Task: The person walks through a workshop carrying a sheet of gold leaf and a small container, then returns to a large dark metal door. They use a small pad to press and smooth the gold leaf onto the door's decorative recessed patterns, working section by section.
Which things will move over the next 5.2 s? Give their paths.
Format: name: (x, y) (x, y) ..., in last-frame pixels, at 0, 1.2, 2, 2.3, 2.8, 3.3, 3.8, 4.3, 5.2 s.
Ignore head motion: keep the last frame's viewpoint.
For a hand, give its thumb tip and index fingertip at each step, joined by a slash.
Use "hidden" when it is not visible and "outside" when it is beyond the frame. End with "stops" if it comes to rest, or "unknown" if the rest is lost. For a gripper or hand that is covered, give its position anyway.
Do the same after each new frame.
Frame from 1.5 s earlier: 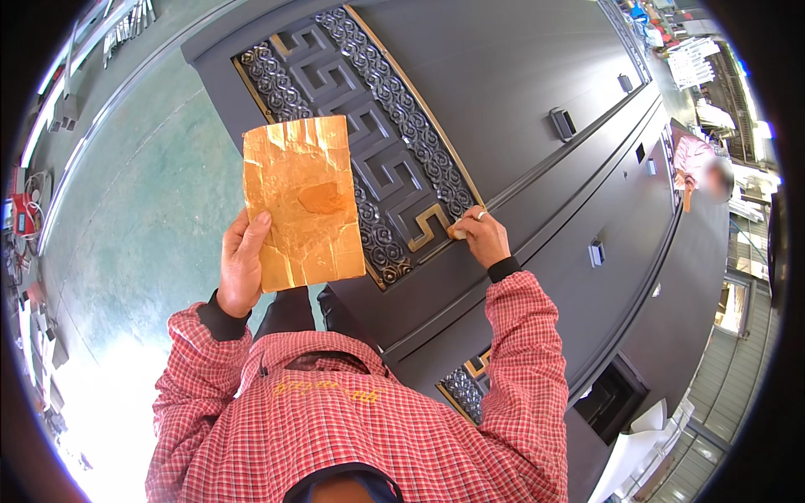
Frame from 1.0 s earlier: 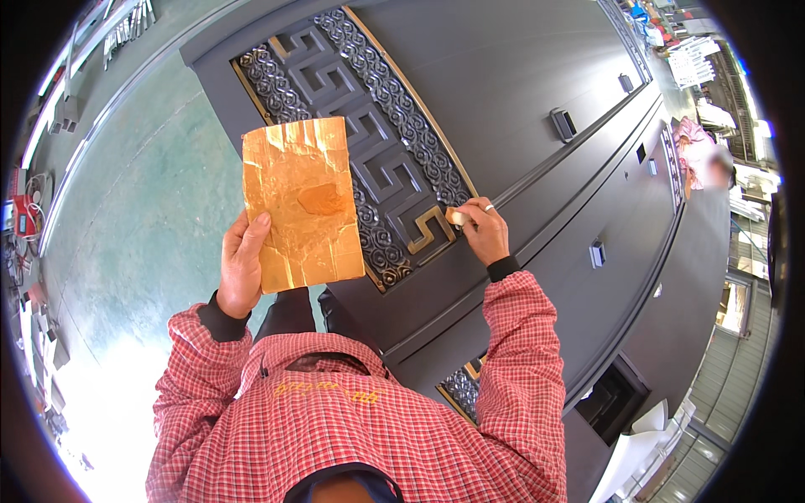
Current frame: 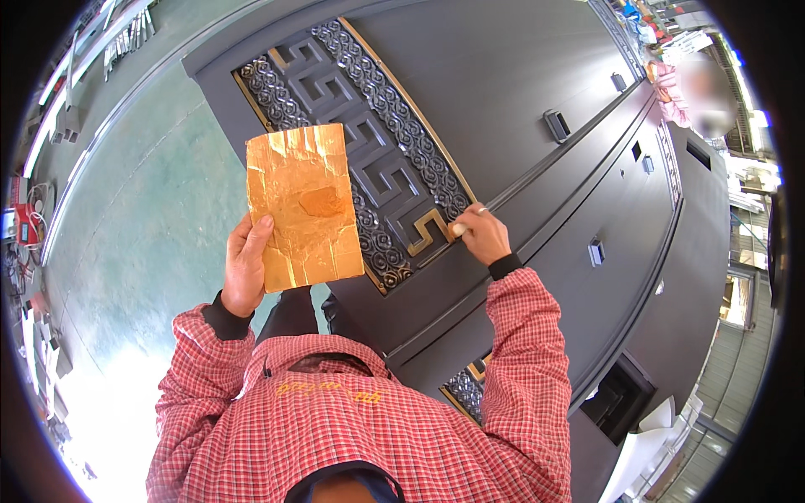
gold-coated cardboard sheet: (304, 207) (319, 155) (316, 150) (312, 149) (320, 147) (314, 144) (321, 136) (350, 123) (360, 102)
small sponge pad: (457, 229) (466, 213) (440, 224) (426, 239) (420, 250) (413, 259) (417, 257) (398, 244) (403, 259)
left hand: (265, 219)/(282, 204) (281, 148)/(306, 141) (278, 144)/(300, 134) (274, 143)/(297, 134) (281, 138)/(303, 132) (278, 133)/(301, 129) (283, 119)/(308, 118) (319, 101)/(340, 106) (336, 74)/(355, 85)
right hand: (466, 225)/(459, 221) (455, 222)/(466, 209) (434, 228)/(439, 221) (423, 239)/(428, 232) (419, 248)/(425, 250) (416, 254)/(419, 260) (417, 255)/(418, 260) (399, 246)/(402, 244) (403, 264)/(407, 258)

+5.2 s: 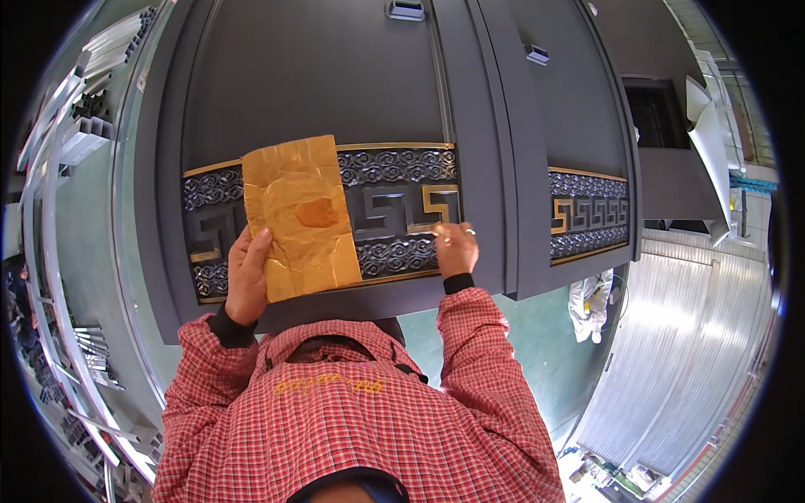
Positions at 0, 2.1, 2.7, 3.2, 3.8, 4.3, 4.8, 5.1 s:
gold-coated cardboard sheet: (299, 219) (319, 204) (314, 200) (309, 201) stops
small sponge pad: (439, 230) (411, 237) (449, 230) (451, 215) (453, 200) (453, 196) (423, 198) (431, 199)
left hand: (262, 231)/(278, 214) (284, 211)/(298, 198) (280, 209)/(294, 195) (275, 210)/(289, 195) stops
right hand: (443, 233)/(441, 228) (413, 244)/(415, 232) (447, 239)/(449, 228) (451, 223)/(456, 213) (454, 198)/(460, 203) (451, 197)/(456, 197) (431, 201)/(434, 195) (435, 195)/(440, 193)

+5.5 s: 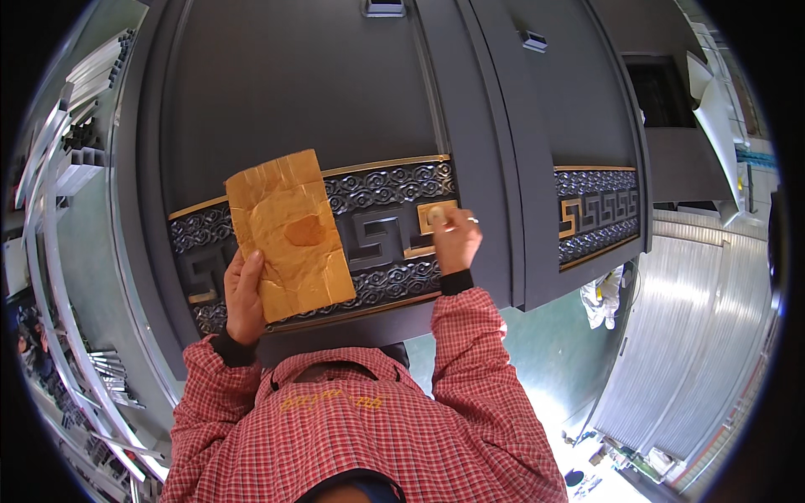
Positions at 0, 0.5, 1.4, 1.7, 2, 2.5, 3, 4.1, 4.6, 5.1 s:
gold-coated cardboard sheet: (289, 235) (289, 237) (298, 238) (301, 240) (300, 241) (301, 245) (306, 250) (308, 280) (321, 294) (289, 315)
small sponge pad: (436, 216) (431, 212) (449, 233) (450, 231) (449, 243) (443, 251) (418, 252) (444, 268) (366, 323) (415, 216)
left hand: (253, 253)/(267, 233) (252, 253)/(267, 234) (262, 256)/(274, 236) (263, 256)/(277, 236) (265, 256)/(279, 237) (265, 259)/(279, 240) (268, 266)/(283, 246) (272, 292)/(287, 273) (287, 311)/(301, 287) (266, 344)/(267, 319)
right hand: (433, 214)/(437, 212) (432, 215)/(431, 207) (446, 231)/(445, 226) (452, 232)/(452, 226) (450, 239)/(451, 233) (442, 251)/(442, 245) (425, 253)/(424, 249) (440, 280)/(448, 263) (383, 321)/(367, 316) (420, 220)/(417, 210)

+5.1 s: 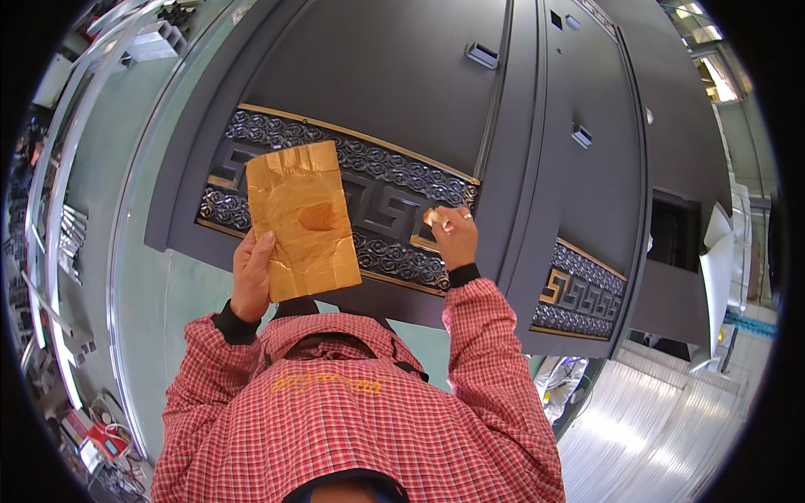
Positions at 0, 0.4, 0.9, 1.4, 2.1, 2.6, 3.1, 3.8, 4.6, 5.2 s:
gold-coated cardboard sheet: (302, 221) (291, 223) (290, 216) (282, 218) (313, 216) (312, 219) (274, 208) (268, 203) (273, 202) (267, 205)
small sponge pad: (433, 218) (419, 242) (424, 240) (417, 248) (417, 208) (352, 222) (406, 198) (402, 200) (439, 213) (393, 222)
left hand: (267, 233)/(280, 215) (257, 240)/(270, 220) (255, 233)/(268, 213) (251, 235)/(265, 215) (279, 232)/(293, 213) (280, 232)/(293, 214) (243, 224)/(255, 205) (236, 218)/(250, 201) stops
right hand: (435, 222)/(436, 213) (424, 239)/(423, 234) (425, 235)/(425, 231) (423, 244)/(421, 240) (418, 222)/(421, 201) (370, 227)/(361, 209) (409, 204)/(412, 194) (409, 206)/(411, 197) (439, 213)/(442, 205) (397, 222)/(397, 213)

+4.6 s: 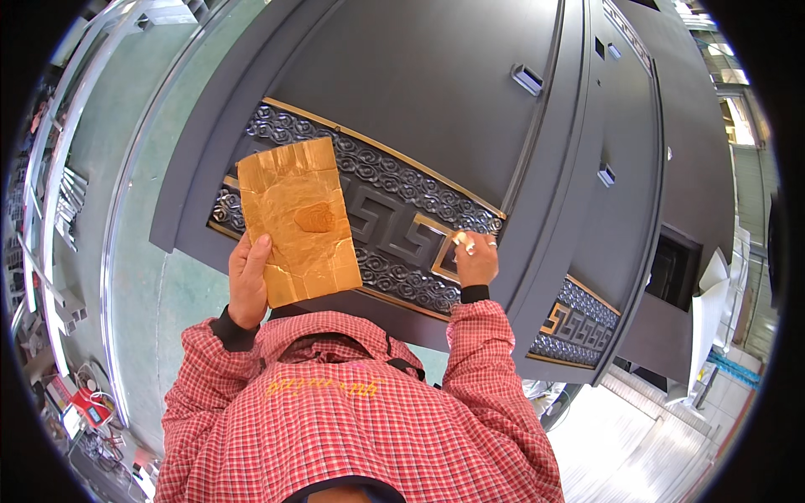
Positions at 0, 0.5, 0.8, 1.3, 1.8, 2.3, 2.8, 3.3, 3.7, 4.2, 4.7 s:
gold-coated cardboard sheet: (298, 223) (292, 225) (293, 225) (297, 227) (301, 228) (303, 227) (302, 228) (317, 230) (323, 236) (287, 209) (284, 200)
small sponge pad: (460, 239) (414, 243) (420, 224) (432, 244) (423, 242) (421, 264) (431, 253) (437, 248) (368, 261) (428, 261) (421, 265)
right hand: (460, 239)/(464, 231) (419, 244)/(420, 235) (421, 231)/(422, 223) (431, 247)/(432, 238) (426, 248)/(430, 239) (425, 264)/(429, 259) (430, 258)/(434, 253) (436, 261)/(444, 245) (378, 270)/(375, 250) (422, 268)/(431, 257) (415, 271)/(422, 261)

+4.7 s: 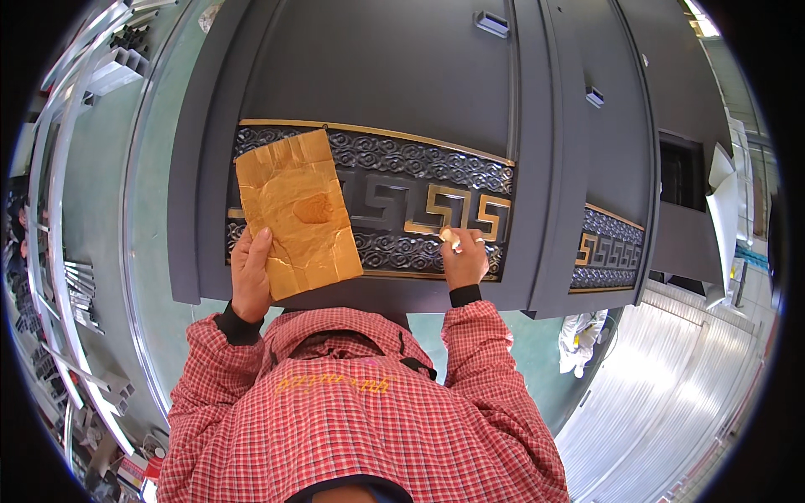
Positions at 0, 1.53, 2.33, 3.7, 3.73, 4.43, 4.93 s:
gold-coated cardboard sheet: (298, 215) hidden hidden (266, 196) (263, 194) (251, 167) hidden
small sponge pad: (448, 235) (419, 193) (421, 224) (391, 206) (408, 206) (417, 194) (422, 193)
right hand: (443, 242)/(447, 231) (421, 200)/(424, 190) (423, 229)/(425, 222) (392, 224)/(395, 204) (410, 220)/(415, 201) (415, 201)/(419, 189) (421, 198)/(426, 189)

